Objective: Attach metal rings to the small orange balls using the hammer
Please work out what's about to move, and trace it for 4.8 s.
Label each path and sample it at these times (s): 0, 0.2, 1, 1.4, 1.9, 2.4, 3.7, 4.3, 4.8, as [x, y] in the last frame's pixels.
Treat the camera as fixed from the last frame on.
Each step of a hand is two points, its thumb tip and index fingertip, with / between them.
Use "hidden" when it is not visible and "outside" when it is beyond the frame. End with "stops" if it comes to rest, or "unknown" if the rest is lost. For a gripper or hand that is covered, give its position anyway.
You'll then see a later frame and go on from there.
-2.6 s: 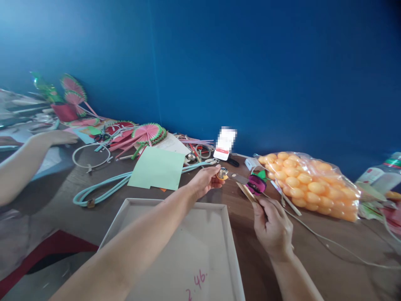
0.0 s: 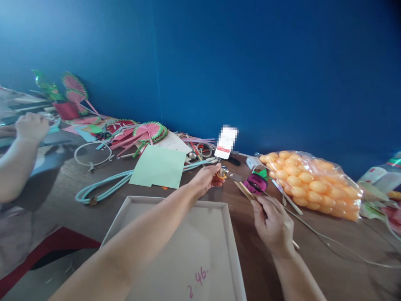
wooden-handled hammer: [252, 198] [255, 198] [253, 198] [252, 199] [252, 199] [249, 205] [250, 211] stops
right hand: [255, 204]/[255, 197] [256, 203]/[256, 196] [255, 203]/[255, 197] [255, 203]/[254, 197] [254, 201]/[254, 195] [250, 203]/[251, 200] [257, 183]/[254, 183] unknown

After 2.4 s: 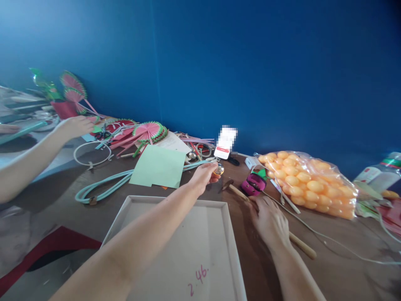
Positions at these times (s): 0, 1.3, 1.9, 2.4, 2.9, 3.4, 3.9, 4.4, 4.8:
wooden-handled hammer: [249, 203] [268, 219] stops
small orange ball with metal ring: [218, 171] [219, 172] [220, 173] [219, 173] [220, 173] [221, 174] [221, 175] [222, 176] [224, 178]
left hand: [218, 162]/[219, 167] [221, 163]/[220, 169] [221, 164]/[221, 170] [222, 164]/[221, 171] [221, 165]/[221, 171] [222, 166]/[222, 172] [223, 167]/[222, 172] [222, 167]/[226, 174] [225, 168]/[228, 176]
right hand: [249, 203]/[250, 199] [256, 183]/[253, 183] unknown

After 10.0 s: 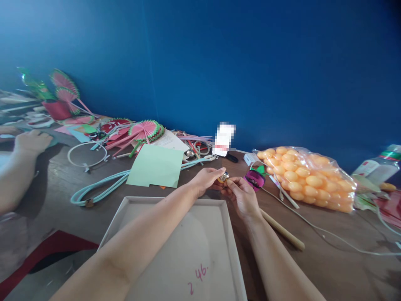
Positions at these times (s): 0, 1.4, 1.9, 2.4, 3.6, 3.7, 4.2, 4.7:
wooden-handled hammer: [265, 216] [245, 199] [240, 179] [239, 180] stops
small orange ball with metal ring: [223, 177] [215, 171] [212, 170] stops
left hand: [227, 167]/[226, 178] [213, 161]/[218, 168] [208, 162]/[214, 166] stops
right hand: [228, 180]/[229, 181] [243, 200]/[246, 199] [240, 181]/[242, 182] [238, 182]/[241, 180] stops

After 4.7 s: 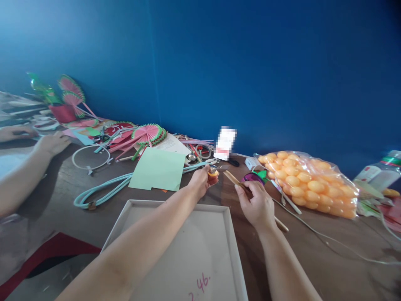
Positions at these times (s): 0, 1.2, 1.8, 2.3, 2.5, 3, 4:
wooden-handled hammer: [240, 186] [243, 185] [246, 200] [242, 201] [242, 201] [247, 207] [247, 207]
left hand: [209, 165]/[215, 169] [207, 164]/[213, 167] [208, 163]/[210, 166] [212, 160]/[215, 165] [215, 159]/[217, 165] [220, 166]/[217, 170] [220, 167]/[217, 170]
right hand: [239, 187]/[242, 186] [242, 187]/[246, 185] [239, 200]/[242, 196] [236, 198]/[238, 195] [237, 196]/[237, 193] [263, 180]/[261, 178] unknown

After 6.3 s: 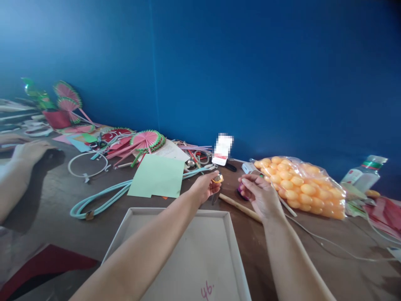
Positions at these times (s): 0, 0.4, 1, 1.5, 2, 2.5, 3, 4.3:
small orange ball with metal ring: [217, 179] [219, 181] [224, 183] [227, 185] stops
left hand: [219, 171]/[220, 176] [221, 173]/[224, 179] [227, 176]/[228, 182] [230, 178]/[231, 184] stops
right hand: [243, 180]/[244, 177] [238, 186]/[237, 186] [237, 187]/[236, 186] [236, 189]/[236, 189] stops

